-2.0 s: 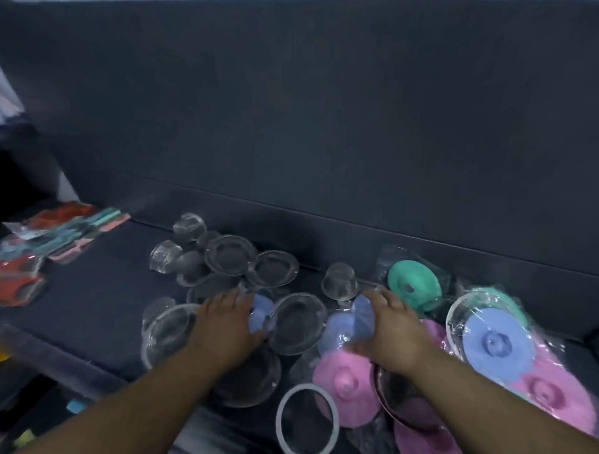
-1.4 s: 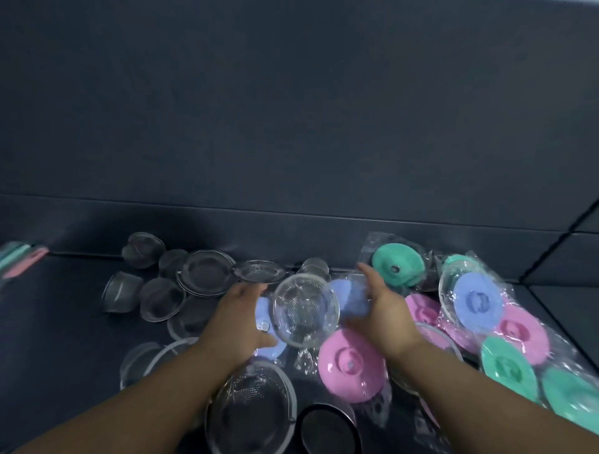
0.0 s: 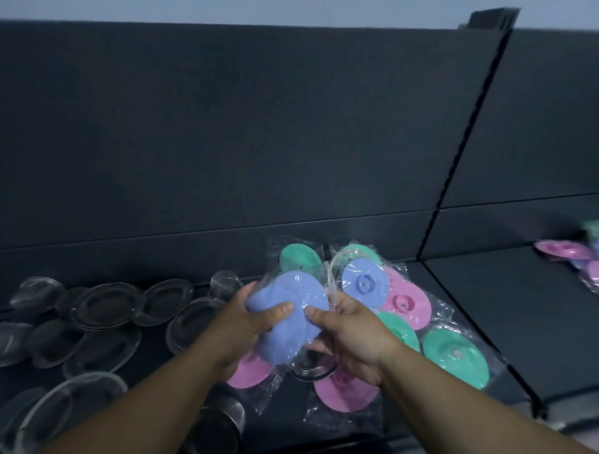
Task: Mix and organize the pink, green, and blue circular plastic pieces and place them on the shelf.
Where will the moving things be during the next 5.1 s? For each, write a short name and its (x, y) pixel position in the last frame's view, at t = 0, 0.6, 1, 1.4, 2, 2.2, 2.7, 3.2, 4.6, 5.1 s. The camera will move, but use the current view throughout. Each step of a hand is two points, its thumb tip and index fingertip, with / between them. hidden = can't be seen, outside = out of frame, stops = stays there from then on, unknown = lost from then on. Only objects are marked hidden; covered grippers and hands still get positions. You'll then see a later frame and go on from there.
blue lid in plastic wrap: (279, 323) (281, 322) (301, 306) (327, 313) (353, 324) (349, 323) (354, 365) outside outside outside
blue lid in plastic wrap: (299, 301) (297, 298) (316, 283) (342, 289) (368, 301) (365, 301) (384, 343) outside outside outside
blue lid in plastic wrap: (365, 284) (361, 286) (396, 260) (423, 275) (445, 360) (452, 358) (489, 391) outside outside outside
green lid in plastic wrap: (456, 357) (456, 357) (456, 357) (456, 357) (472, 381) (479, 384) (500, 441) outside outside hidden
shiny-rimmed mesh strainer: (351, 269) (351, 269) (370, 264) (395, 294) (400, 296) stops
left hand: (298, 307)/(278, 288) (297, 308)/(277, 290) (315, 294)/(294, 278) (353, 297)/(316, 279) (377, 310)/(334, 287) (372, 309)/(330, 287) (384, 354)/(353, 309) outside/(522, 441) outside outside
right hand: (301, 311)/(296, 298) (351, 297)/(373, 250) (381, 266)/(401, 251) (422, 272)/(425, 270) (442, 367)/(454, 328) (446, 368)/(457, 343) (471, 392)/(504, 385) outside outside outside

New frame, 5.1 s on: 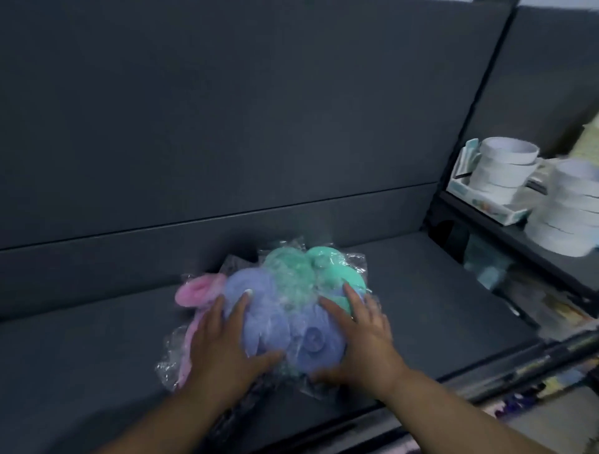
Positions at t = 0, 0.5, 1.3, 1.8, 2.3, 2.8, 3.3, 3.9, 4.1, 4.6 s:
blue lid in plastic wrap: (260, 326) (251, 334) hidden hidden hidden hidden hidden hidden hidden hidden
left hand: (283, 354)/(246, 288) (261, 344)/(219, 290) unknown
right hand: (306, 370)/(320, 293) (306, 315)/(325, 258) unknown

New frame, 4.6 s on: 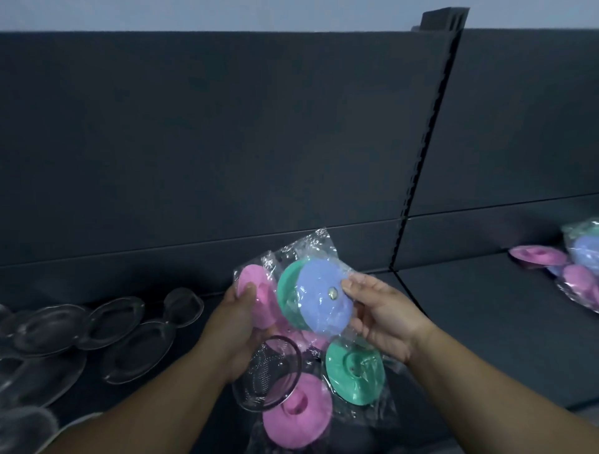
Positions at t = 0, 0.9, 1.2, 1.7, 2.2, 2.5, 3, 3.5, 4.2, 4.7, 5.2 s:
blue lid in plastic wrap: (325, 295) (315, 314) (308, 310) (306, 309) (340, 319) (383, 407) outside outside outside outside outside
pink lid in plastic wrap: (256, 294) (270, 298) (265, 295) (263, 292) (278, 290) (311, 368) outside outside outside outside outside
green lid in plastic wrap: (298, 292) (287, 307) (280, 305) (277, 303) (309, 303) (351, 373) outside outside outside outside outside
pink lid in plastic wrap: (365, 313) (365, 313) (365, 313) (368, 311) (387, 310) (447, 412) outside outside outside outside outside
shiny-rimmed mesh strainer: (363, 315) (366, 315) (343, 325) (364, 331) stops
left hand: (252, 283)/(257, 280) (299, 314)/(289, 295) (292, 311)/(282, 295) (289, 309)/(276, 291) (312, 314)/(303, 286) (350, 386)/(345, 352) outside outside outside outside/(573, 212) outside/(570, 234)
right hand: (337, 286)/(339, 281) (360, 318)/(369, 304) (361, 298)/(352, 302) (372, 308)/(378, 306) (404, 301)/(400, 313) (400, 408)/(429, 395) outside outside outside outside outside

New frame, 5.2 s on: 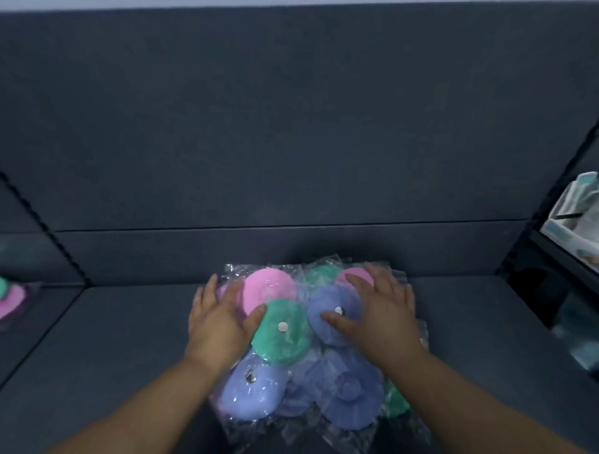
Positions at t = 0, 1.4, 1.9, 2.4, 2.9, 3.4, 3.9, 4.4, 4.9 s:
pink lid in plastic wrap: (16, 299) (16, 299) (16, 299) outside outside outside outside outside outside
left hand: (263, 302)/(240, 274) outside outside outside outside outside outside outside outside
right hand: (321, 312)/(343, 273) outside outside outside/(12, 284) outside outside outside outside outside

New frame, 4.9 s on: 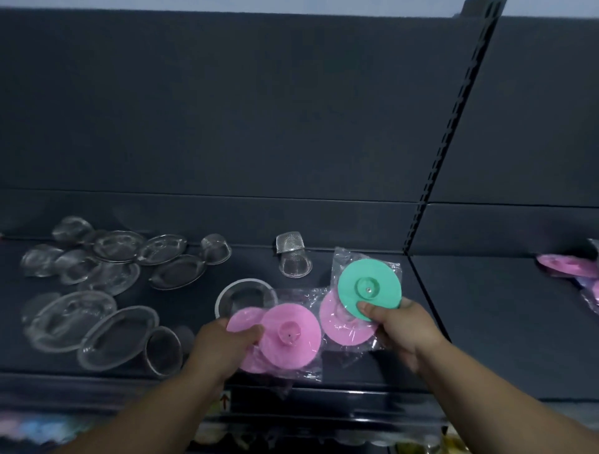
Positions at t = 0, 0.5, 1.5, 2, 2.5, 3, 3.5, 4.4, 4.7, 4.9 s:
green lid in plastic wrap: (369, 289) (357, 314) (449, 325) outside outside outside outside outside stops
pink lid in plastic wrap: (346, 318) (352, 352) (410, 358) outside outside outside outside outside stops
pink lid in plastic wrap: (289, 335) (305, 343) (358, 318) outside outside outside outside outside outside outside
pink lid in plastic wrap: (250, 337) (266, 341) (325, 288) (597, 417) outside outside hidden hidden hidden outside
left hand: (259, 331)/(254, 327) (301, 347)/(258, 329) (340, 318)/(331, 282) outside outside outside outside outside outside outside
right hand: (357, 309)/(362, 300) (360, 341)/(366, 328) (428, 354)/(441, 347) outside outside outside outside outside outside outside

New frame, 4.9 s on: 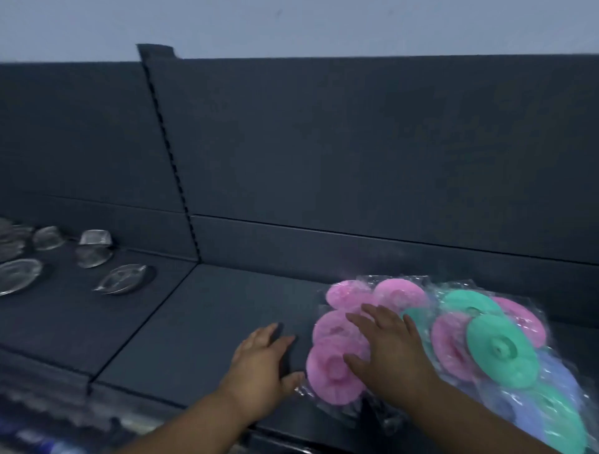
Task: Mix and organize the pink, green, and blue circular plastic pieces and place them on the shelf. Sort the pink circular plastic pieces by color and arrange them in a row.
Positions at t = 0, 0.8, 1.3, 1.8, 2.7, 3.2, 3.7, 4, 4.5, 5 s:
pink lid in plastic wrap: (336, 371) (336, 371) (336, 371) (292, 324) (218, 301) (207, 288) (201, 268) (198, 277) (198, 282) (203, 280)
pink lid in plastic wrap: (337, 330) (337, 330) (337, 330) (337, 330) (297, 316) (287, 300) (209, 290) (198, 303) (201, 310) (207, 306)
left hand: (310, 370)/(296, 325) (172, 340)/(180, 310) (223, 315)/(229, 291) (237, 304)/(249, 278) (214, 286)/(213, 265) (201, 274)/(205, 274) (188, 257)/(198, 262) (187, 276)/(194, 274) (183, 301)/(195, 267) (194, 294)/(204, 269)
right hand: (342, 354)/(343, 310) (245, 337)/(277, 306) (254, 321)/(282, 291) (259, 314)/(278, 296) (267, 308)/(308, 283) (255, 283)/(302, 277) (207, 307)/(191, 301) (188, 317)/(192, 291) (204, 312)/(218, 291) (200, 315)/(212, 294)

